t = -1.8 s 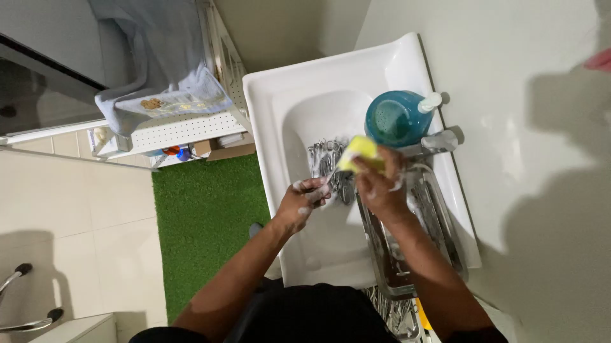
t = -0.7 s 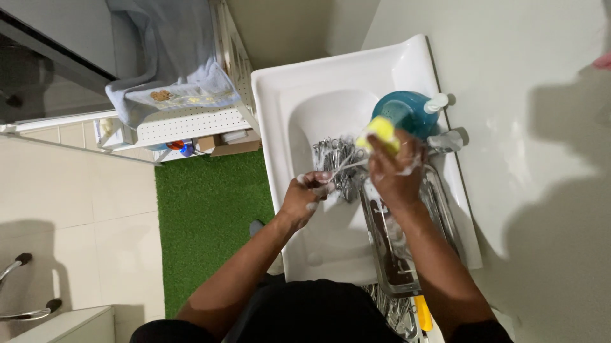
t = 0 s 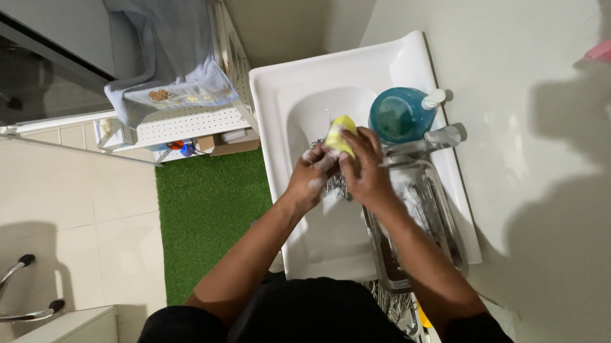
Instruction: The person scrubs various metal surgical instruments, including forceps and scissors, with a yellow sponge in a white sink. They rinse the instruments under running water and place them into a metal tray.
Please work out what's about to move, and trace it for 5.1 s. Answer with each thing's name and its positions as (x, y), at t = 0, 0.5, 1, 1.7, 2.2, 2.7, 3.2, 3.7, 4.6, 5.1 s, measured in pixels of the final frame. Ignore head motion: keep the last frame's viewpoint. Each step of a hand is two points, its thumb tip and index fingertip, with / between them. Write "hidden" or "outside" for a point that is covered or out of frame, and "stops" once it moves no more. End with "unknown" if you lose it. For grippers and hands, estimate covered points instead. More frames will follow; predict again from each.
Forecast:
yellow and green sponge: (341, 135) (358, 145) (367, 165) (349, 162) (347, 175) (382, 160) (348, 173) (342, 167) (336, 150) (344, 172)
thin steel dental probe: (329, 129) (340, 126) (324, 140) (325, 131) (319, 137) (317, 137) (325, 148) (322, 142) (313, 128) (319, 139)
left hand: (334, 152)/(339, 149) (335, 133)/(344, 130) (311, 120)/(317, 120) (320, 116)/(327, 113) (315, 120)/(318, 117) (311, 124)/(315, 124) (307, 127)/(314, 123) (303, 116)/(309, 114) (305, 114)/(306, 105) (296, 112)/(298, 107)
right hand: (344, 157)/(342, 133) (350, 164)/(355, 131) (372, 186)/(361, 157) (351, 184)/(343, 155) (351, 198)/(337, 176) (387, 179)/(382, 154) (358, 198)/(341, 175) (351, 191)/(334, 171) (337, 167)/(331, 141) (349, 171)/(337, 143)

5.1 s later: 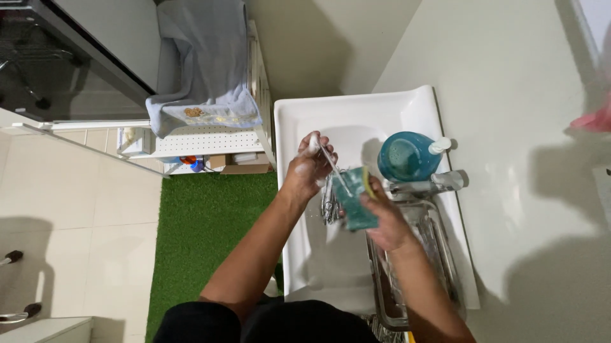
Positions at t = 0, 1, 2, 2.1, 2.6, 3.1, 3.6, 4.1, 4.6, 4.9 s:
yellow and green sponge: (356, 198) (370, 181) (398, 158) (377, 187) (441, 165) (486, 233) (480, 240) (478, 241) (479, 232) (393, 222)
thin steel dental probe: (333, 166) (344, 170) (351, 190) (348, 195) (335, 193) hidden hidden hidden hidden hidden
dental probe with blue band: hidden hidden hidden hidden hidden hidden hidden hidden (384, 224) (367, 225)
left hand: (315, 139)/(317, 135) (331, 186)/(340, 182) (341, 222)/(343, 210) (343, 223)/(342, 207) (336, 206)/(332, 197) (332, 196)/(326, 189) (416, 247)/(412, 244) (410, 252)/(411, 249) (383, 226)/(384, 222) (358, 223)/(362, 206)
right hand: (361, 198)/(351, 172) (368, 196)/(376, 171) (396, 173)/(397, 158) (380, 210)/(381, 193) (437, 174)/(451, 151) (502, 233)/(494, 206) (501, 238)/(489, 217) (500, 240)/(488, 219) (491, 239)/(483, 208) (387, 239)/(389, 201)

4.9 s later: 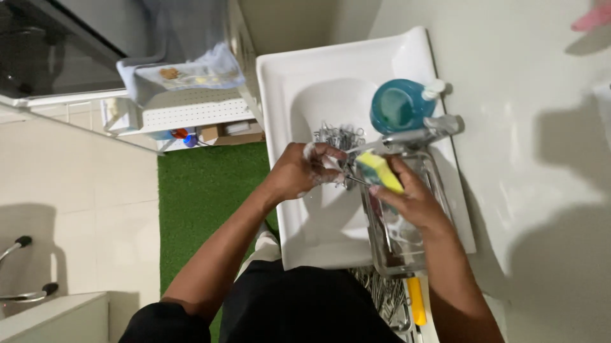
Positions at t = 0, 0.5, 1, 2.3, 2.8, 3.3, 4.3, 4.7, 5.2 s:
yellow and green sponge: (378, 172) (331, 192) (331, 185) (379, 112) (335, 134) (331, 145) (333, 160) (378, 108) (368, 125)
dental probe with blue band: (350, 177) (323, 176) (309, 158) (297, 124) (335, 108) (327, 115) (314, 189) (331, 162) (328, 163)
left hand: (340, 175)/(344, 159) (326, 156)/(326, 146) (309, 140)/(312, 136) (311, 155)/(317, 135) (313, 163)/(326, 153) (313, 166)/(325, 153) (314, 191)/(330, 194) (314, 194)/(325, 190) (312, 196)/(321, 200)
right hand: (372, 190)/(374, 152) (333, 189)/(324, 169) (331, 178)/(323, 162) (378, 134)/(390, 98) (342, 150)/(318, 145) (332, 161)/(319, 156) (332, 178)/(324, 174) (381, 139)/(385, 112) (386, 156)/(383, 124)

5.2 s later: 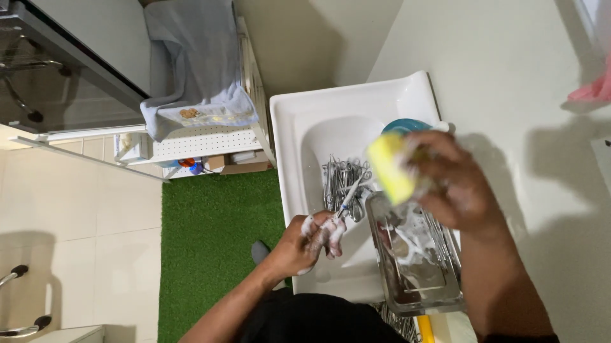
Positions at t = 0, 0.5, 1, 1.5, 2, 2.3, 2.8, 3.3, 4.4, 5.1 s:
yellow and green sponge: (393, 167) (381, 173) (366, 171) (354, 171) (392, 173) (418, 162) (424, 176) (378, 199) (357, 190) (358, 187)
dental probe with blue band: (348, 197) (345, 197) (343, 209) (337, 201) (331, 165) (342, 172) (352, 169) (335, 144) (360, 152) (366, 158)
left hand: (333, 229)/(342, 233) (333, 228)/(341, 234) (337, 229)/(348, 231) (334, 215)/(344, 220) (331, 196)/(344, 192) (339, 200)/(349, 196) (321, 179)/(325, 178) (343, 157)/(349, 147) (337, 192)/(345, 183) (339, 199)/(352, 202)
right hand: (409, 194)/(408, 167) (384, 195)/(382, 188) (360, 193)/(350, 187) (352, 186)/(347, 168) (405, 184)/(391, 143) (401, 179)/(408, 145) (413, 200)/(409, 151) (360, 211)/(370, 175) (362, 215)/(350, 199) (358, 205)/(352, 198)

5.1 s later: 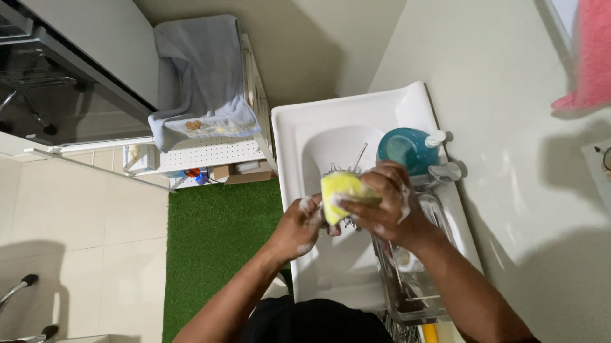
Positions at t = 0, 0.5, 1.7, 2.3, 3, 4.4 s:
yellow and green sponge: (344, 195) (349, 198) (393, 140) (425, 149) (423, 270) (423, 270)
dental probe with blue band: (355, 167) (357, 172) (348, 188) (349, 189) (348, 184) hidden
left hand: (329, 207)/(342, 210) (333, 213)/(345, 215) (334, 215)/(337, 207) (340, 222)/(340, 215) (351, 200)/(349, 193) (333, 189)/(331, 183)
right hand: (346, 213)/(338, 205) (357, 223)/(342, 209) (389, 167)/(379, 148) (420, 173)/(425, 148) (395, 202)/(386, 201) (378, 202)/(374, 199)

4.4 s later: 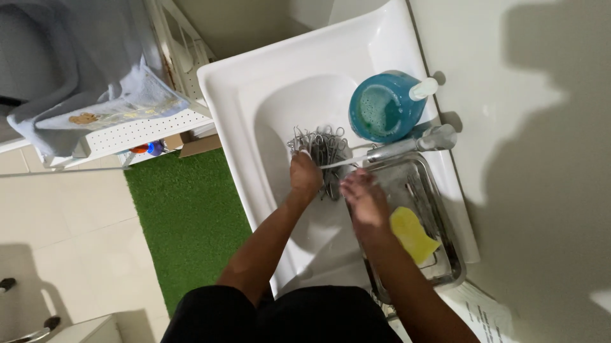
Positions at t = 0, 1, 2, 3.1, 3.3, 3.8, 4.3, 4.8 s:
bunch of steel forceps and scissors: (323, 156) (323, 156) (323, 156) (325, 151) (322, 147) (322, 144) stops
left hand: (310, 164)/(307, 156) (330, 152)/(344, 160) (337, 134)/(356, 143) (316, 171)/(302, 152) (315, 161)/(302, 150) (304, 147)/(303, 153) (295, 155)/(303, 160) (295, 156)/(294, 157)
right hand: (363, 176)/(358, 171) (360, 167)/(354, 156) (373, 146)/(364, 142) (329, 153)/(341, 150) (322, 156)/(335, 145) (307, 160)/(332, 144) (302, 156)/(334, 148) (305, 159)/(305, 165)

